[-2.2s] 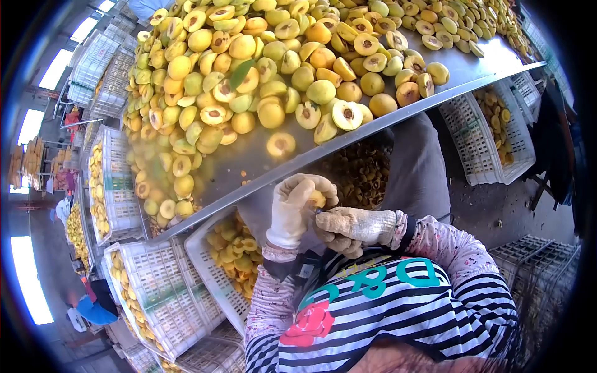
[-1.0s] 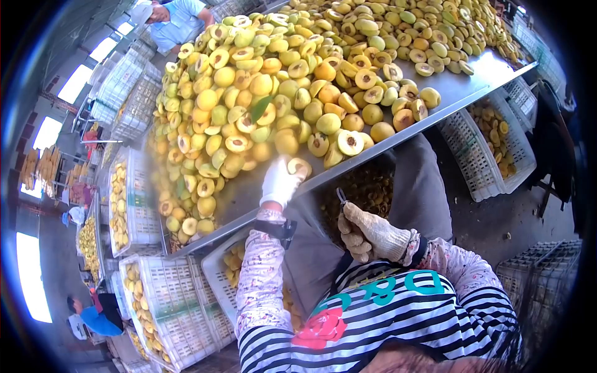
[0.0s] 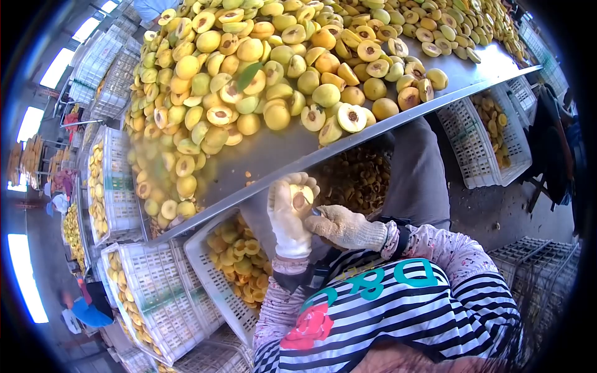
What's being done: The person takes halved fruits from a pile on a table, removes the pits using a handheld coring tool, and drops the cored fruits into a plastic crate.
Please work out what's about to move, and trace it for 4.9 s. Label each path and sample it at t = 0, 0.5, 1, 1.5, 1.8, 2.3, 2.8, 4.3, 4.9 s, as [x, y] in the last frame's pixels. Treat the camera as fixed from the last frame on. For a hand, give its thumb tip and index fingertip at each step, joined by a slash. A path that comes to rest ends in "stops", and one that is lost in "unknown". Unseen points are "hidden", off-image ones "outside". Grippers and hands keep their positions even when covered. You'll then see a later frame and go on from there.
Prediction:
metal loop coring tool with dark handle: [314, 212] [327, 202] [327, 208] [327, 198] [336, 177] [344, 181] [315, 211] [335, 220] [329, 197]
yellow peach half: [300, 198] [319, 185] [323, 188] [280, 208] hidden hidden hidden hidden hidden
yellow peach half: [277, 117] [277, 117] [277, 117] [277, 117] [277, 117] [286, 147] [302, 200] [299, 192] hidden
left hand: [284, 182]/[299, 178] [300, 169]/[319, 167] [323, 173]/[334, 166] [262, 189]/[273, 178] [258, 177]/[257, 166] [292, 157]/[286, 130] [288, 187]/[302, 185] [279, 168]/[294, 157] [243, 216]/[245, 213]
right hand: [306, 220]/[314, 228] [318, 212]/[323, 221] [318, 218]/[327, 228] [341, 189]/[347, 221] [343, 181]/[343, 209] [344, 192]/[352, 215] [308, 225]/[314, 225] [343, 226]/[356, 243] [326, 222]/[331, 221]

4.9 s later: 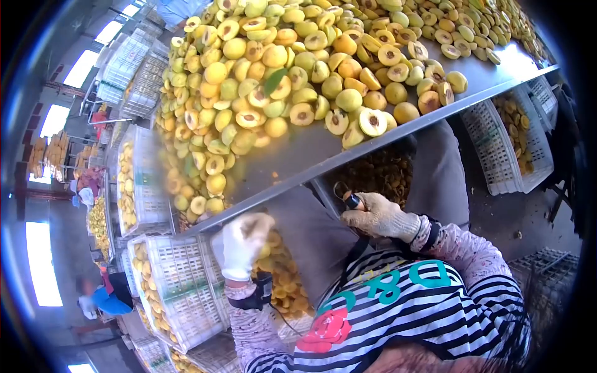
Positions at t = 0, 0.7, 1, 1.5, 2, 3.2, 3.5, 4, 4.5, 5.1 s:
metal loop coring tool with dark handle: [349, 198] [353, 205] [358, 201] [333, 215] [339, 217] [343, 225] [340, 228] [338, 216] [357, 181] [365, 192]
yellow peach half: [276, 127] [293, 136] [298, 142] [317, 206] [329, 207] [340, 209] [339, 214] [334, 194] hidden hidden
yellow peach half: [301, 115] [301, 115] [301, 115] [301, 115] [301, 115] [301, 115] [301, 115] [301, 115] [301, 115] [353, 174]
left hand: [268, 213]/[270, 210] [307, 144]/[284, 125] [304, 153]/[295, 130] [295, 191]/[309, 181] [308, 195]/[328, 185] [331, 197]/[344, 185] [332, 201]/[350, 187] [325, 176]/[343, 162] [268, 209]/[262, 194] [332, 157]/[342, 151]
right hand: [345, 221]/[350, 221] [351, 221]/[356, 223] [352, 216]/[361, 220] [326, 222]/[333, 234] [332, 228]/[333, 231] [335, 235]/[335, 237] [333, 233]/[339, 249] [352, 204]/[359, 234] [364, 187]/[359, 212] [364, 205]/[366, 217]

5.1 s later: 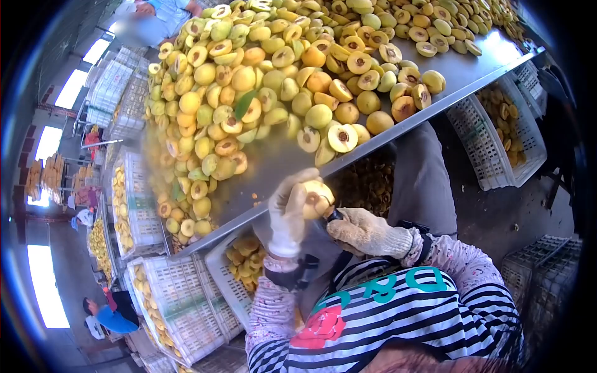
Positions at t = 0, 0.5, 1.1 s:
metal loop coring tool with dark handle: [332, 214] [319, 234] [309, 244]
yellow peach half: [315, 200] [305, 223] [304, 230]
left hand: [297, 182]/[308, 174] [297, 198]/[315, 200] [300, 204]/[325, 200]
right hand: [330, 227]/[336, 237] [309, 247]/[316, 244] [311, 241]/[325, 266]

